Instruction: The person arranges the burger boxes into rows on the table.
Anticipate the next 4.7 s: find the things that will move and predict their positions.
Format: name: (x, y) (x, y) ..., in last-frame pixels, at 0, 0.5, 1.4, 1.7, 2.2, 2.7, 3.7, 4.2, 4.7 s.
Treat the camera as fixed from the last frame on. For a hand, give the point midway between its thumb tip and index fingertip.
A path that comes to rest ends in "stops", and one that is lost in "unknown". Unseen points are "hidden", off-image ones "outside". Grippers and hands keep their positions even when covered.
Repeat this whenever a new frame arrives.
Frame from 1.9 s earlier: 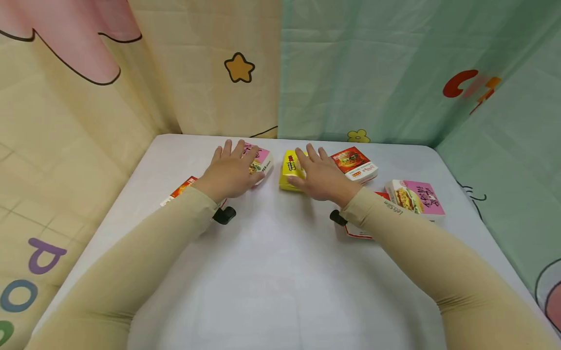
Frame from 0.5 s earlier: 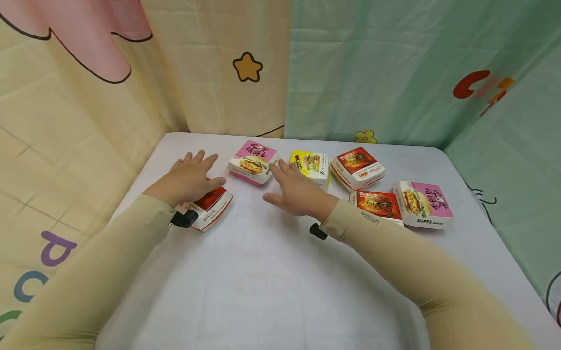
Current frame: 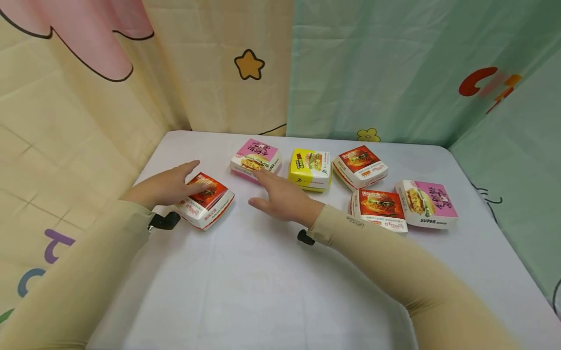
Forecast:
red and white burger box: (206, 200) (206, 200) (203, 203) (206, 203) (209, 203) (217, 203) (235, 200) stops
left hand: (202, 174) (192, 183) (200, 193) (201, 192) (206, 192) (214, 192) (231, 192) stops
right hand: (248, 187) (232, 193) (223, 202) (225, 200) (228, 196) (234, 194) (248, 192) unknown

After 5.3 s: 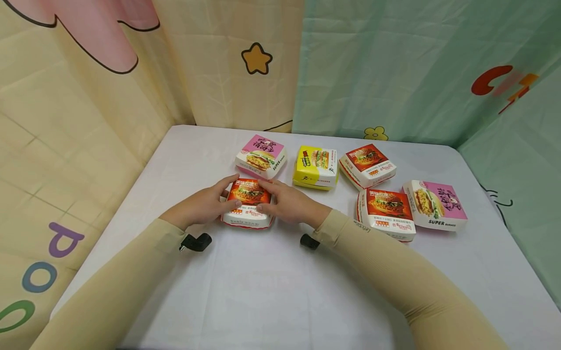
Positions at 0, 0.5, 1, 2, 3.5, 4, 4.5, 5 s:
left hand: (238, 189) (238, 190) (238, 190) (238, 188) (237, 154) (242, 155) (242, 157) (242, 160)

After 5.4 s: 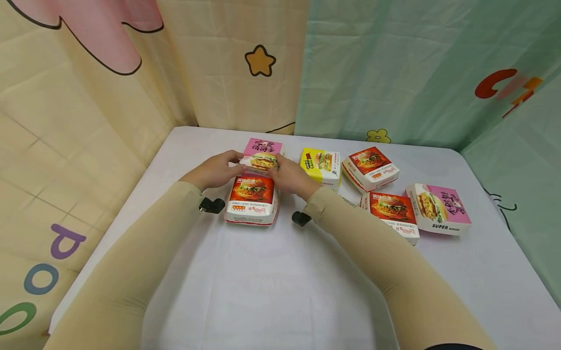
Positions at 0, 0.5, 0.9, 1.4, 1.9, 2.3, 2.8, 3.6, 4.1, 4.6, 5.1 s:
left hand: (243, 163) (240, 161) (240, 160) (240, 160) (238, 153) (262, 151) (296, 161) (307, 172) stops
right hand: (270, 161) (269, 159) (268, 159) (269, 159) (273, 158) (294, 154) (327, 159) (332, 166) (333, 170) stops

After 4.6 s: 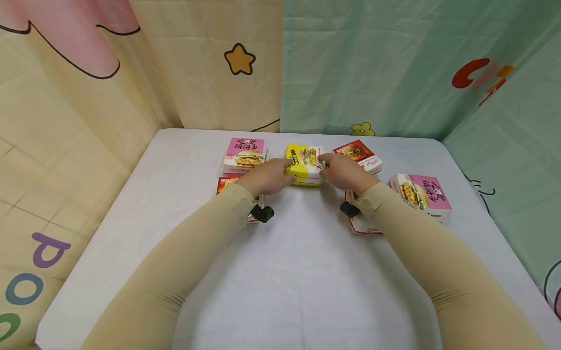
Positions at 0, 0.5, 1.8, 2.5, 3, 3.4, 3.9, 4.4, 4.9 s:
yellow burger box: (304, 164) (304, 165) (301, 166) (301, 166) (301, 167) (301, 168) (300, 170) stops
left hand: (293, 170) (293, 171) (282, 163) unknown
right hand: (318, 165) (316, 166) (311, 163) (315, 164) (315, 167) (313, 168) (309, 164) (307, 168) (304, 170)

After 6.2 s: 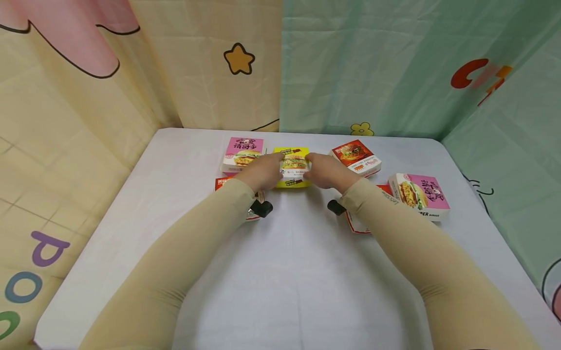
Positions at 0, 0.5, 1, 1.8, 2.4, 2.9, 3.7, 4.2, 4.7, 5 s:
left hand: (283, 166) (278, 159) (279, 160) (281, 161) (282, 161) (283, 162) (283, 160) (289, 157) (312, 162) (325, 174)
right hand: (303, 168) (300, 161) (300, 160) (302, 159) (302, 159) (302, 159) (303, 157) (310, 154) (323, 155) (336, 161)

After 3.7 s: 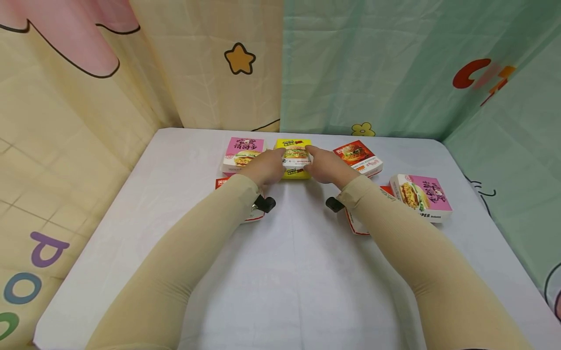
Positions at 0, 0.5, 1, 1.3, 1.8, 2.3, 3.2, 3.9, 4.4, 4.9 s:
red and white burger box: (373, 210) (373, 210) (373, 210) (373, 210) (373, 210) (373, 210) (372, 209) (355, 208) (337, 205) (323, 202)
left hand: (283, 161) (289, 157) (312, 163) (326, 175) (337, 187) (345, 197) (358, 212) (340, 208) (324, 205) (310, 203)
right hand: (303, 158) (311, 155) (324, 156) (337, 162) (355, 164) (371, 169) (373, 201) (356, 202) (341, 200) (327, 197)

